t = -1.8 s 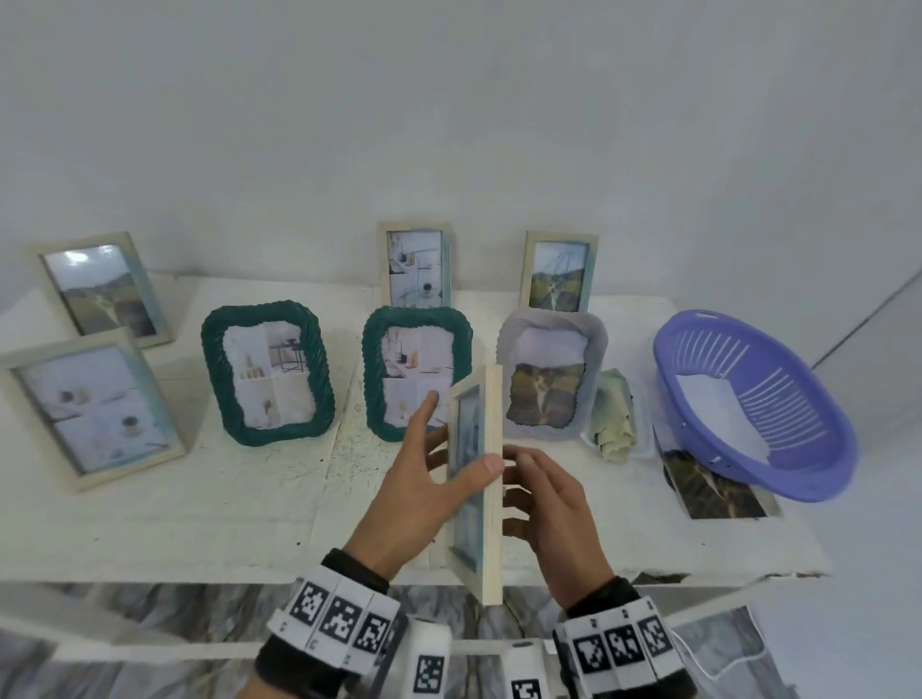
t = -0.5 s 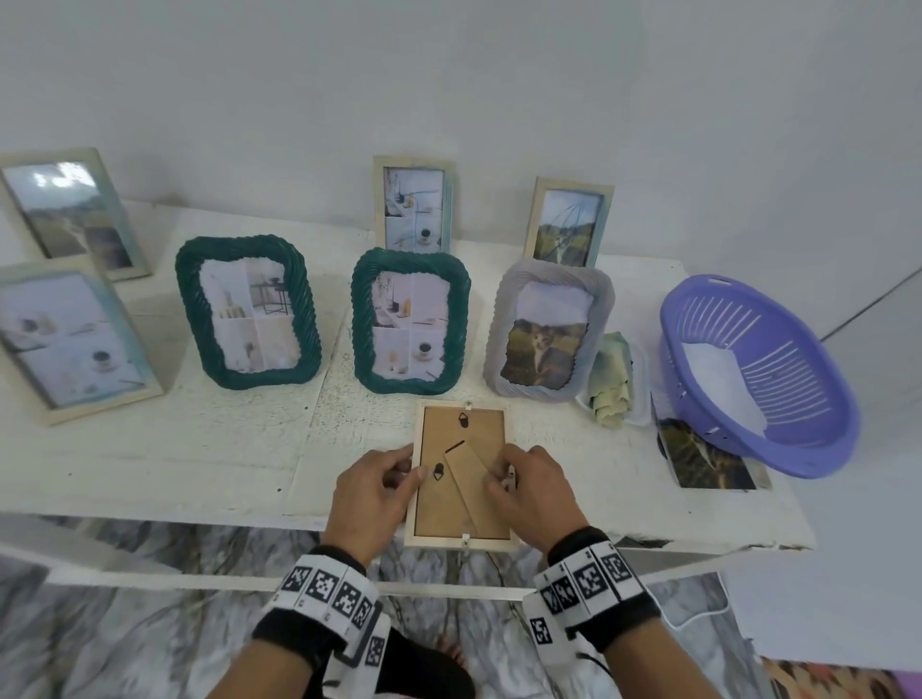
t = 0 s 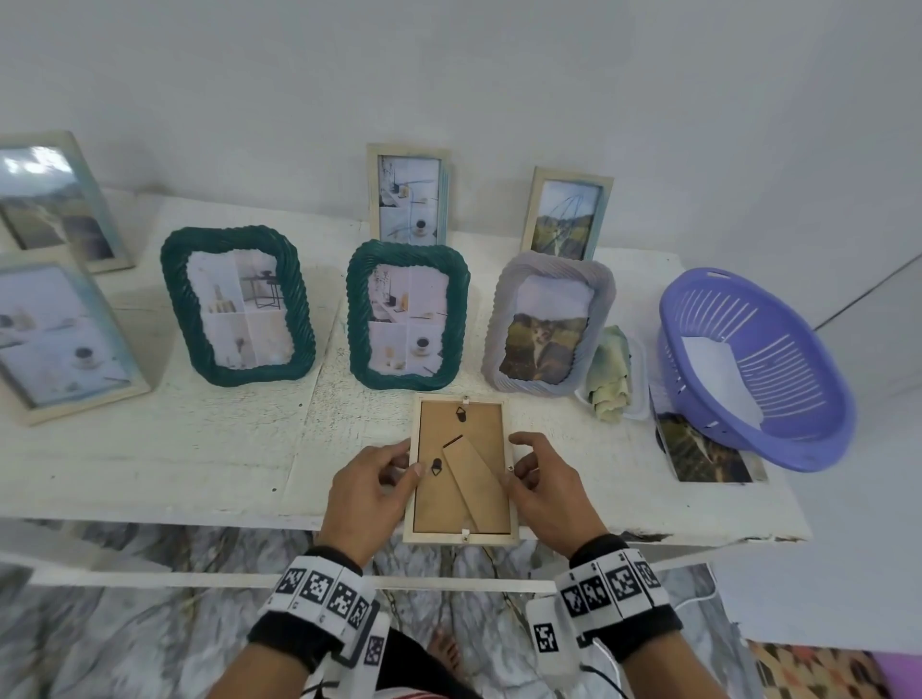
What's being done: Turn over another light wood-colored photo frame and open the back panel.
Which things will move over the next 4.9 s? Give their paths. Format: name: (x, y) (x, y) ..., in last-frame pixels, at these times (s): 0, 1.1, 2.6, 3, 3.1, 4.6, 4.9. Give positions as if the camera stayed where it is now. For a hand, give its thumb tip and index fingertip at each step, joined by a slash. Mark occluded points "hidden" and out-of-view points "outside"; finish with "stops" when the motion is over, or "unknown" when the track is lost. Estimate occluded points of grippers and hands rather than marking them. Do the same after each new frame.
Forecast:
brown back panel: (461, 468) (460, 479) (458, 476) (456, 474) (456, 474) (564, 481) (564, 481)
right hand: (504, 470)/(508, 437) (467, 413)/(484, 399) (450, 555)/(465, 551) (460, 558)/(462, 549) (450, 538)/(470, 514) (452, 517)/(484, 429) (424, 531)/(452, 420)

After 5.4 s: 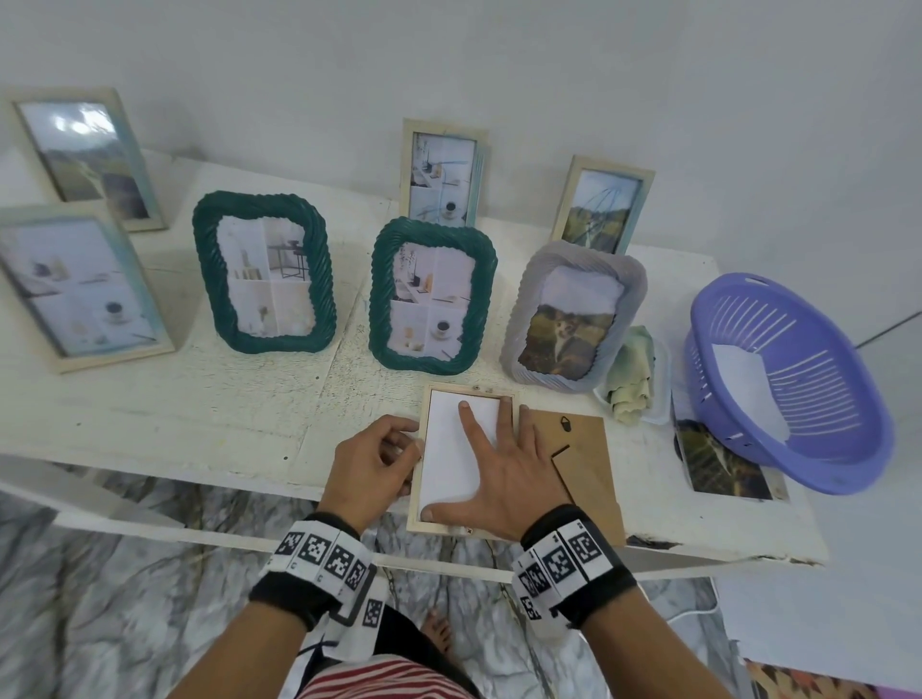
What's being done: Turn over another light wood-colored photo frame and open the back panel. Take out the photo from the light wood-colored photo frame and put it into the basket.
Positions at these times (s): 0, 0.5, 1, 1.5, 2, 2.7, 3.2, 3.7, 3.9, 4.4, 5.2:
photo with black shelf collage: (464, 458) (477, 441) (483, 434) (499, 425) (647, 436) (732, 456) (735, 471) stops
white-backed photo paper with coffee collage: (749, 391) (749, 391) (749, 391) (749, 391) (749, 391) (749, 391) (749, 391) (766, 396) (759, 394) (806, 369) (708, 365)
purple plastic basket: (789, 382) (789, 382) (789, 382) (789, 382) (818, 382) (866, 379) (837, 389) (801, 388) (803, 388) (799, 389) (794, 385)
left hand: (420, 442)/(419, 429) (420, 431)/(419, 422) (444, 416)/(445, 388) (487, 409)/(516, 419) (618, 419)/(630, 420) (714, 427)/(696, 426) (711, 380)/(711, 397) (725, 387)/(716, 376) (728, 387)/(722, 375) (727, 380)/(707, 367) (571, 367)/(576, 351)
right hand: (425, 509)/(468, 400) (437, 486)/(484, 381) (515, 441)/(565, 376) (534, 448)/(554, 397) (747, 450)/(762, 416) (813, 448)/(804, 428) (817, 409)/(793, 389) (730, 369)/(727, 340) (723, 385)/(726, 351) (769, 318)/(751, 306) (663, 368)/(658, 354)

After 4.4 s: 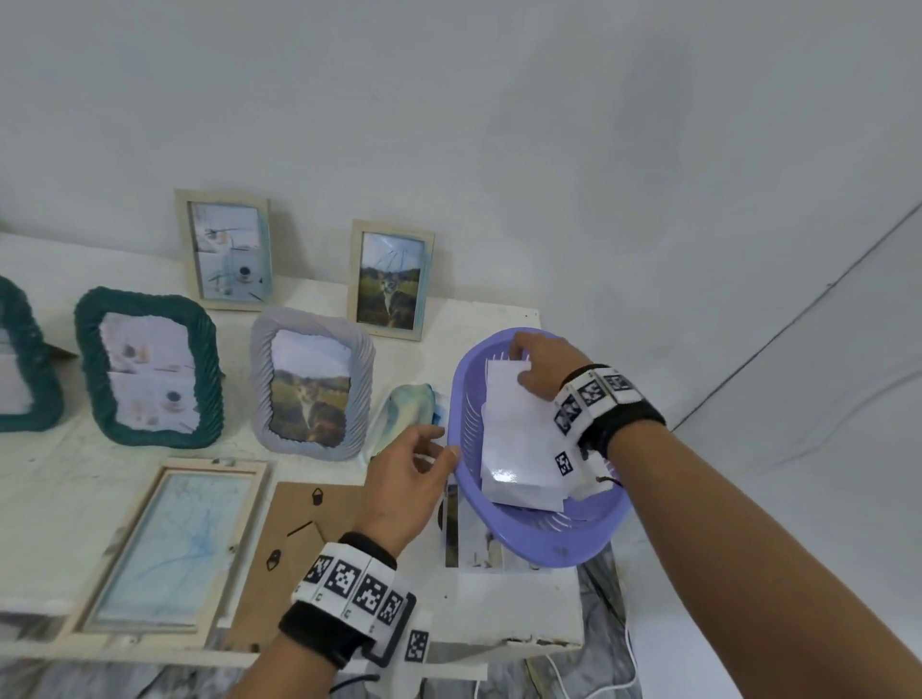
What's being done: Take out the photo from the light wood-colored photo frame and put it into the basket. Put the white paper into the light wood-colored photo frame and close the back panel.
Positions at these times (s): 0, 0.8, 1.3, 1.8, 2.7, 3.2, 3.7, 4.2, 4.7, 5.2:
brown back panel: (295, 559) (295, 559) (295, 559) (295, 559) (296, 558) (182, 550) (168, 548) stops
white-backed photo paper with coffee collage: (521, 427) (157, 451) outside outside outside outside hidden hidden hidden hidden
left hand: (454, 441)/(444, 428) (220, 443)/(223, 425) (94, 515)/(114, 487) (93, 539)/(135, 500) (87, 567)/(137, 496) (89, 568)/(139, 495) (109, 562)/(143, 493) (117, 569)/(151, 501) stops
right hand: (529, 372)/(516, 360) (335, 437)/(337, 422) (215, 534)/(225, 519) (202, 540)/(241, 513) (279, 566)/(326, 543) (166, 556)/(212, 545) (171, 551)/(200, 541) (238, 568)/(218, 549) (236, 567)/(221, 548) (224, 565)/(222, 550)

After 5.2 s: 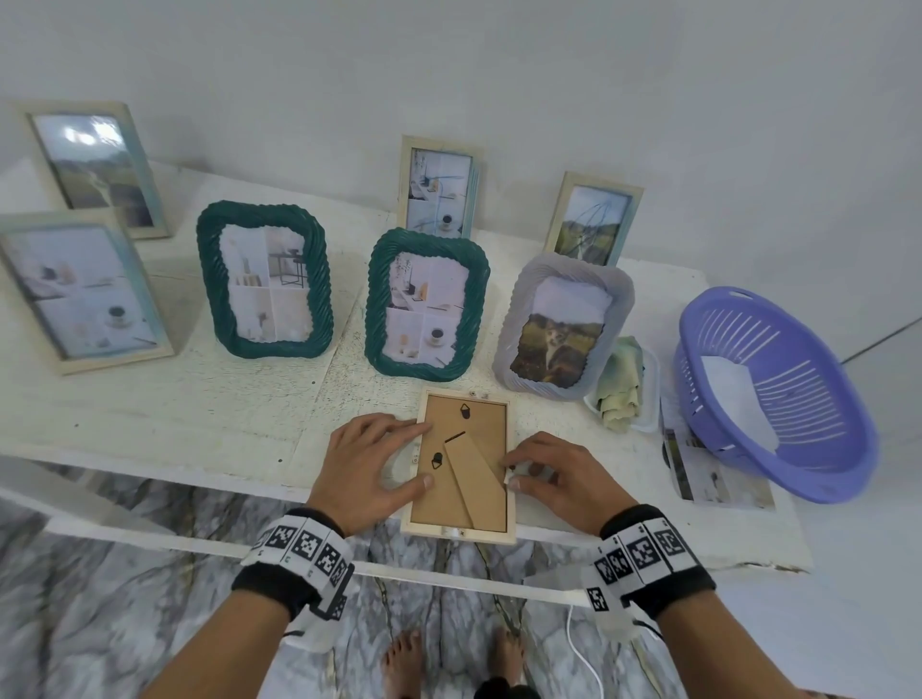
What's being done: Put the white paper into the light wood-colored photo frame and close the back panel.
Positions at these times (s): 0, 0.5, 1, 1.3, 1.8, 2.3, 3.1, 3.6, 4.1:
light wood photo frame: (462, 464) (462, 464) (462, 463) (461, 464) (461, 466) (461, 464) (461, 466) (458, 466) (505, 469)
brown back panel: (462, 464) (462, 463) (462, 462) (461, 463) (461, 464) (460, 463) (460, 466) (458, 466) (521, 479)
left hand: (429, 476)/(429, 421) (428, 479)/(415, 441) (429, 478)/(431, 457) (428, 476)/(429, 439) (429, 475)/(427, 430) (429, 475)/(426, 429) (428, 477)/(425, 428) (430, 469)/(427, 422) (436, 409)/(467, 397)
right hand: (508, 481)/(502, 469) (499, 466)/(514, 463) (498, 465)/(510, 461) (500, 459)/(504, 447) (496, 416)/(491, 399) (497, 433)/(477, 400) (447, 514)/(470, 435) (483, 486)/(487, 437) (521, 441)/(520, 412)

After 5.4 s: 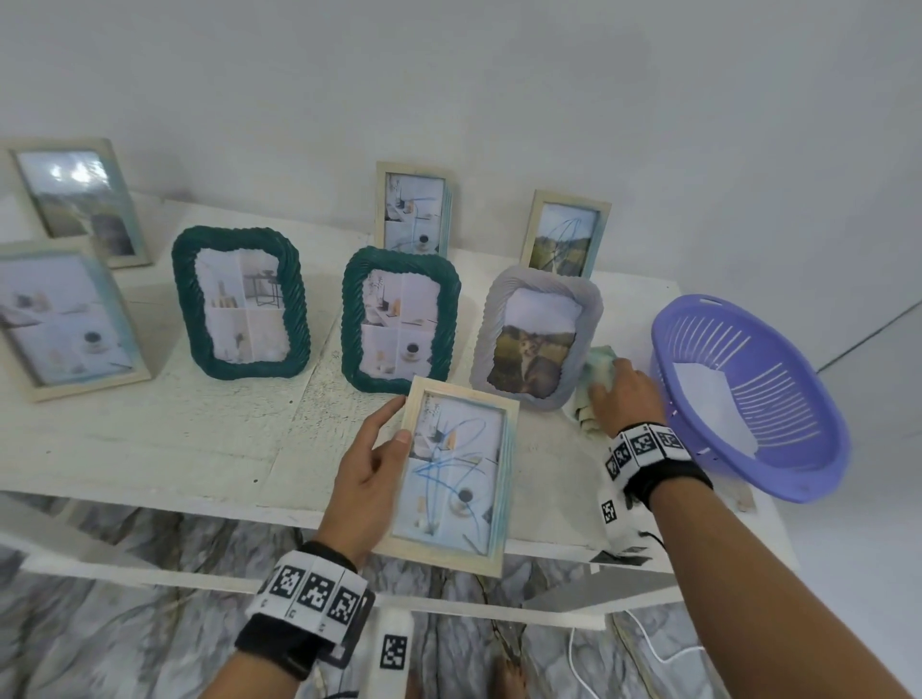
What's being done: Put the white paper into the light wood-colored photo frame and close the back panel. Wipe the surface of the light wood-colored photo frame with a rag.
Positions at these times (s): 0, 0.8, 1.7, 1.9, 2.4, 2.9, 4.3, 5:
light wood photo frame: (449, 474) (450, 464) (456, 458) (457, 463) (452, 457) (459, 456) (446, 461) (437, 446)
white-backed photo paper with coffee collage: (451, 474) (451, 462) (450, 458) (451, 463) (452, 455) (458, 456) (446, 461) (437, 443)
pale green rag: (594, 386) (537, 458) (481, 441) (463, 442) (457, 456) (473, 432) (486, 453) (463, 493)
left hand: (403, 433)/(411, 399) (408, 420)/(409, 380) (410, 415)/(410, 371) (409, 415)/(409, 372) (407, 416)/(408, 368) (407, 412)/(407, 366) (391, 418)/(389, 373) (381, 408)/(377, 363)
right hand: (600, 386)/(616, 370) (547, 461)/(547, 400) (469, 420)/(468, 404) (463, 455)/(454, 431) (463, 465)/(447, 442) (476, 444)/(460, 420) (490, 458)/(487, 438) (461, 499)/(460, 486)

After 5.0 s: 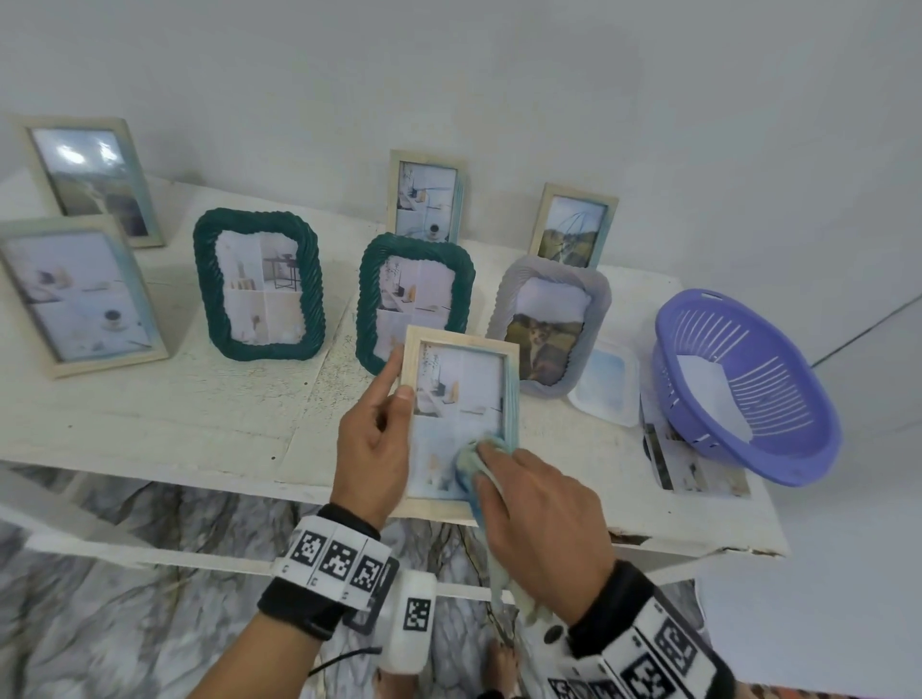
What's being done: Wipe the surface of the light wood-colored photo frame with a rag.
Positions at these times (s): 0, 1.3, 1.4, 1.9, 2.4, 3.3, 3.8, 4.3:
light wood photo frame: (455, 425) (460, 435) (457, 432) (463, 429) (467, 434) (462, 428) (458, 409) (461, 399)
white-backed photo paper with coffee collage: (455, 422) (460, 435) (457, 430) (463, 426) (467, 431) (462, 428) (458, 409) (461, 399)
pale green rag: (480, 470) (486, 478) (488, 465) (450, 468) (469, 474) (603, 399) (625, 363) (609, 359)
left hand: (403, 388)/(398, 345) (407, 394)/(405, 353) (404, 391)/(402, 349) (406, 390)/(404, 347) (409, 389)/(404, 346) (404, 389)/(402, 346) (406, 374)/(405, 332) (410, 364)/(413, 329)
right hand: (480, 474)/(476, 463) (516, 510)/(502, 503) (515, 501)/(500, 486) (455, 491)/(446, 481) (481, 483)/(476, 485) (619, 356)/(612, 331) (635, 371)/(627, 344) (582, 388)/(571, 383)

